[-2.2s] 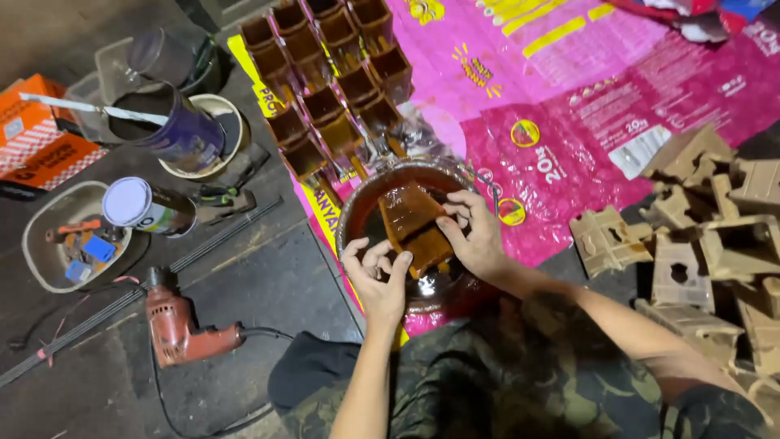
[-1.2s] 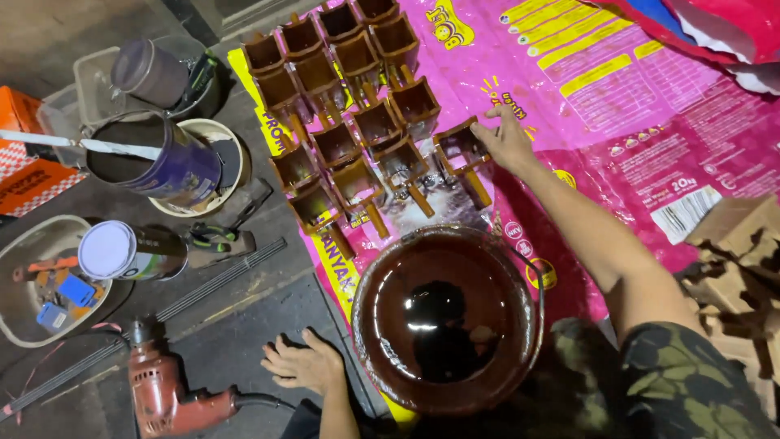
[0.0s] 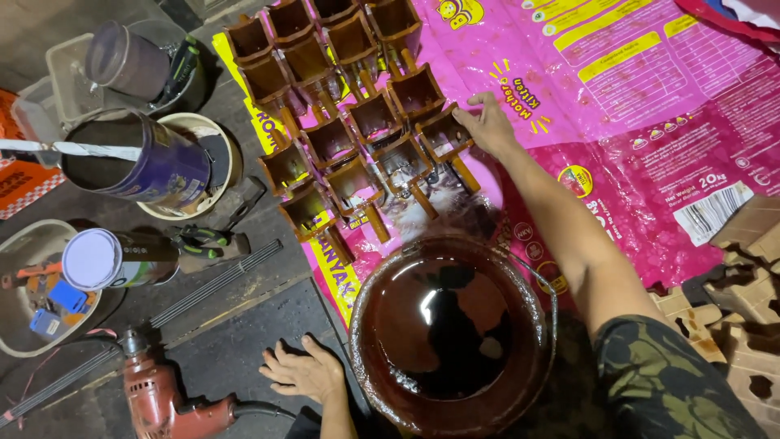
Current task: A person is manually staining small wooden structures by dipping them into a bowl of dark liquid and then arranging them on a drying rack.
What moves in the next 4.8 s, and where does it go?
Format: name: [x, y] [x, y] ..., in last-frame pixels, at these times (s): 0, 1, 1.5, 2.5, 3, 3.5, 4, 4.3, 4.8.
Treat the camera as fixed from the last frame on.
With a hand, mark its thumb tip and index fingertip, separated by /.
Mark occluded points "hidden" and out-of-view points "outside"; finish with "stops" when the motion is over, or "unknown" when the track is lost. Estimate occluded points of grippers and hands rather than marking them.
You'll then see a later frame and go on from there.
small wooden birdhouse-shaped box with peg: [685, 322] [685, 322] [684, 324] [682, 328] [675, 329] outside outside outside [451, 377]
left hand: [302, 339]/[277, 345] [303, 338]/[278, 344] [305, 339]/[283, 345] [320, 401]/[276, 436] [521, 435]/outside outside outside outside/[528, 424] [478, 417]/[389, 352]
right hand: [454, 111]/[468, 107] [453, 109]/[466, 108] [510, 118]/[512, 118] [723, 354]/[708, 344] [706, 355]/[704, 358] outside outside outside [529, 396]/[524, 379]

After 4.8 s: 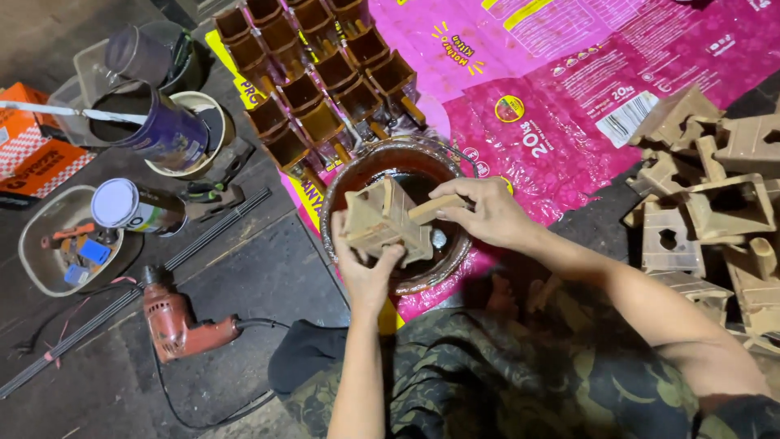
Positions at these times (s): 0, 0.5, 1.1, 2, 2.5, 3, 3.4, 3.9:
small wooden birdhouse-shaped box with peg: [388, 222] [400, 215] [394, 220] [385, 200] [378, 195] [391, 205] [396, 207] [391, 189]
left hand: [407, 242]/[339, 209] [321, 283]/[292, 281] [315, 279]/[291, 275] [357, 206]/[343, 215] [374, 207]/[342, 218] [392, 220]/[355, 220] [394, 222]/[353, 223] [391, 216]/[342, 218]
right hand: [437, 211]/[431, 195] [416, 214]/[409, 208] [402, 215]/[407, 218] [423, 221]/[424, 217] [438, 222]/[437, 201] [456, 202]/[454, 184] [446, 200]/[445, 179] [412, 176]/[422, 139]

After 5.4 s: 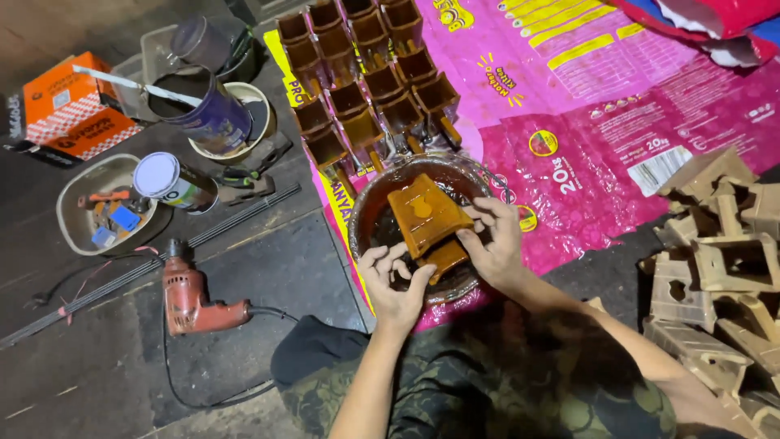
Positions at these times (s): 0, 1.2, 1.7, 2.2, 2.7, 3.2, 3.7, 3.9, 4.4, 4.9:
small wooden birdhouse-shaped box with peg: [430, 222] [428, 224] [430, 232] [431, 223] [426, 226] [431, 222] [414, 226] [407, 220] [409, 222] [412, 238]
left hand: [433, 266]/[386, 250] [436, 263]/[388, 242] [427, 256]/[385, 238] [436, 267]/[386, 242] [424, 255]/[381, 236] [426, 256]/[379, 235] [407, 253]/[373, 241] [399, 257]/[357, 244] [410, 241]/[371, 203] [415, 241]/[383, 188]
right hand: [457, 228]/[476, 198] [456, 224]/[472, 198] [448, 220]/[462, 195] [459, 228]/[479, 199] [448, 217]/[461, 193] [454, 218]/[474, 191] [431, 227]/[449, 195] [427, 223]/[445, 198] [424, 243]/[404, 179] [398, 214]/[369, 196]

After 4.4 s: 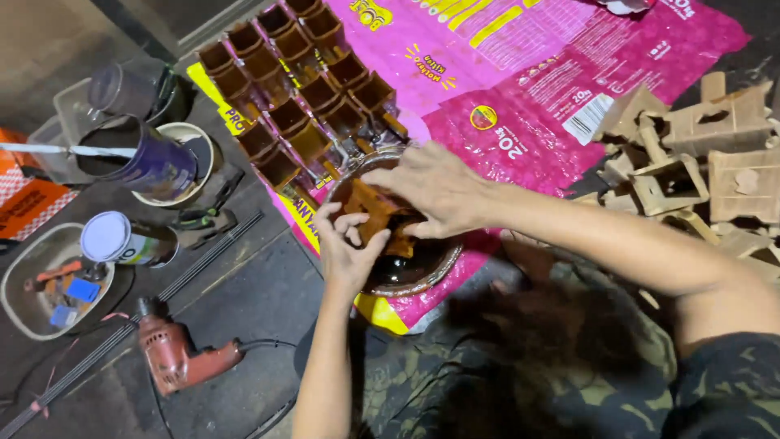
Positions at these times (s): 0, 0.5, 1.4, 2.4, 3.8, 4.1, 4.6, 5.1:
small wooden birdhouse-shaped box with peg: [380, 216] [386, 230] [415, 208] [379, 209] [458, 28] [419, 4] outside outside
left hand: [385, 235]/[339, 207] [390, 232]/[347, 190] [412, 228]/[360, 224] [372, 222]/[331, 220] [378, 123]/[378, 137] [361, 130]/[357, 140] [359, 132]/[355, 148] [361, 133]/[351, 143]
right hand: [399, 231]/[365, 175] [367, 210]/[335, 199] [422, 193]/[429, 163] [397, 201]/[402, 163] [474, 27]/[485, 13] [434, 2]/outside outside outside

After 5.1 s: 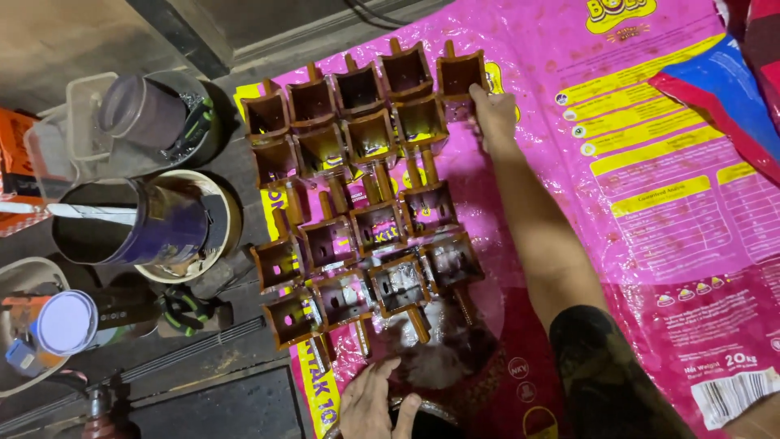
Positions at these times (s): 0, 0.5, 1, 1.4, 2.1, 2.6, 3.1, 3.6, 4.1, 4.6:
small wooden birdhouse-shaped box with peg: [462, 80] [454, 61] [456, 58] [464, 65] [462, 61] [463, 67] [456, 147] [456, 147] [456, 147] hidden
left hand: [414, 394]/[397, 360] [422, 394]/[400, 358] [421, 397]/[398, 358] [428, 406]/[401, 365] [423, 398]/[397, 357] [425, 399]/[400, 356] [421, 419]/[391, 358] outside outside outside
right hand: [471, 87]/[473, 109] [472, 74]/[482, 74] [471, 62]/[483, 75] [524, 104]/[530, 104] [459, 101]/[455, 67] [463, 109]/[463, 74] [580, 257]/[581, 229] outside outside outside

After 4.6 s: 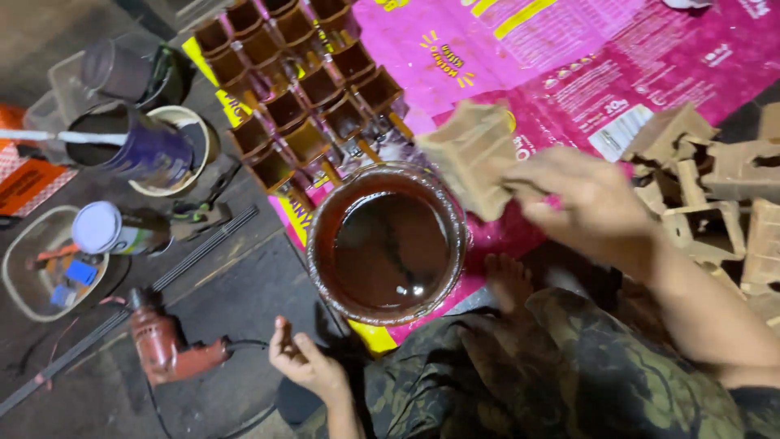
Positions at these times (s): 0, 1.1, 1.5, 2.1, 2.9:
small wooden birdhouse-shaped box with peg: [473, 156] [380, 243] [382, 242] [364, 223] [377, 227]
left hand: [296, 337]/[279, 331] [329, 303]/[317, 298] [340, 286]/[325, 278] [335, 243]/[331, 247] [369, 244]/[329, 247]
right hand: [524, 190]/[499, 170] [395, 249]/[392, 246] [397, 251]/[394, 242] [408, 244]/[401, 241] [423, 241]/[419, 211]

